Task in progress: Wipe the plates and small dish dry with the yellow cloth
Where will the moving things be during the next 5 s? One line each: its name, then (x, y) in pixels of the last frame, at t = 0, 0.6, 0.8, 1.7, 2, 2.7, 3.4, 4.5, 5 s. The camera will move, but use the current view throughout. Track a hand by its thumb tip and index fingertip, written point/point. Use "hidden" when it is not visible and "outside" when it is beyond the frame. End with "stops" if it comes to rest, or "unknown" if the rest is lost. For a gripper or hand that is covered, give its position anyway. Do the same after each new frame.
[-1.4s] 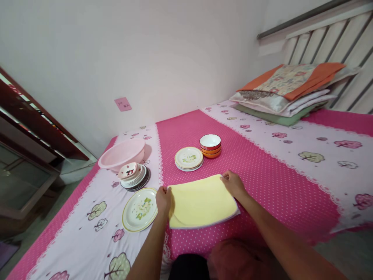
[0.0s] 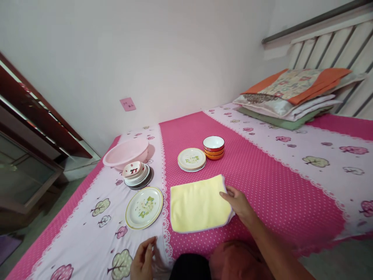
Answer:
yellow cloth: (199, 205) (187, 205) (190, 205) (194, 210) (196, 211) (194, 214) (213, 168) (182, 165) (191, 150)
floral plate with yellow-green rim: (145, 207) (145, 207) (145, 207) (143, 208) (143, 210) (142, 213) (151, 175) (170, 171) (189, 173)
left hand: (154, 243)/(154, 239) (159, 241)/(159, 238) (153, 237)/(152, 234) (144, 219)/(142, 212) (141, 222)/(138, 213) (141, 223)/(137, 212) (146, 187)/(142, 177) (159, 175)/(162, 165) (175, 174)/(182, 164)
right hand: (220, 192)/(218, 187) (186, 204)/(183, 198) (200, 193)/(200, 187) (198, 203)/(195, 201) (201, 203)/(196, 202) (196, 207)/(194, 204) (216, 165)/(215, 165) (189, 183)/(178, 172) (192, 166)/(182, 155)

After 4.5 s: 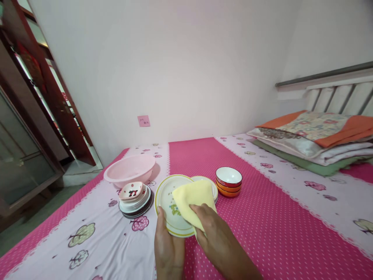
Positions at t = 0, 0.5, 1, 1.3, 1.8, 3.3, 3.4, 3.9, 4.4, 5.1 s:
yellow cloth: (194, 199) (207, 182) (190, 211) (191, 198) (218, 224) (221, 234) (222, 235) (200, 228) (207, 227) (199, 213)
floral plate with yellow-green rim: (178, 205) (203, 214) (176, 206) (191, 209) (186, 211) (211, 247) (207, 243) (181, 213) (185, 215) (188, 214)
left hand: (164, 206)/(169, 193) (183, 210)/(193, 197) (159, 213)/(169, 197) (173, 211)/(181, 199) (169, 209)/(175, 198) (199, 226)/(200, 225) (194, 224)/(198, 221) (169, 215)/(170, 203) (169, 213)/(172, 201) (172, 210)/(180, 198)
right hand: (201, 229)/(188, 209) (207, 205)/(196, 187) (199, 235)/(187, 230) (190, 220)/(180, 210) (220, 208)/(216, 207) (207, 211)/(208, 198) (208, 212)/(209, 196) (196, 202)/(199, 197) (202, 204)/(201, 196) (202, 200)/(208, 186)

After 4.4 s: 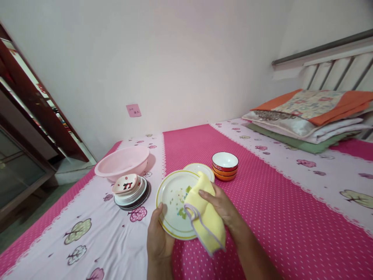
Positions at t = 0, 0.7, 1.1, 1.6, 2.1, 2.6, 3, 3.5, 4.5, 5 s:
yellow cloth: (205, 213) (196, 200) (201, 200) (192, 203) (206, 198) (188, 209) (222, 194) (208, 207) (208, 214) (193, 211)
floral plate with yellow-green rim: (181, 204) (184, 202) (191, 204) (182, 202) (191, 204) (173, 203) (184, 207) (206, 229) (182, 207) (175, 198)
left hand: (165, 203)/(168, 191) (168, 200)/(176, 187) (173, 201)/(183, 190) (162, 202)/(172, 189) (175, 200)/(183, 189) (152, 203)/(163, 191) (173, 204)/(170, 194) (197, 220)/(196, 201) (170, 208)/(165, 195) (164, 203)/(160, 194)
right hand: (198, 191)/(197, 183) (198, 187)/(204, 172) (190, 193)/(192, 176) (192, 193)/(191, 181) (188, 197)/(190, 179) (194, 237)/(183, 246) (229, 183)/(225, 176) (203, 208)/(195, 184) (200, 197)/(198, 186) (193, 194)/(191, 189)

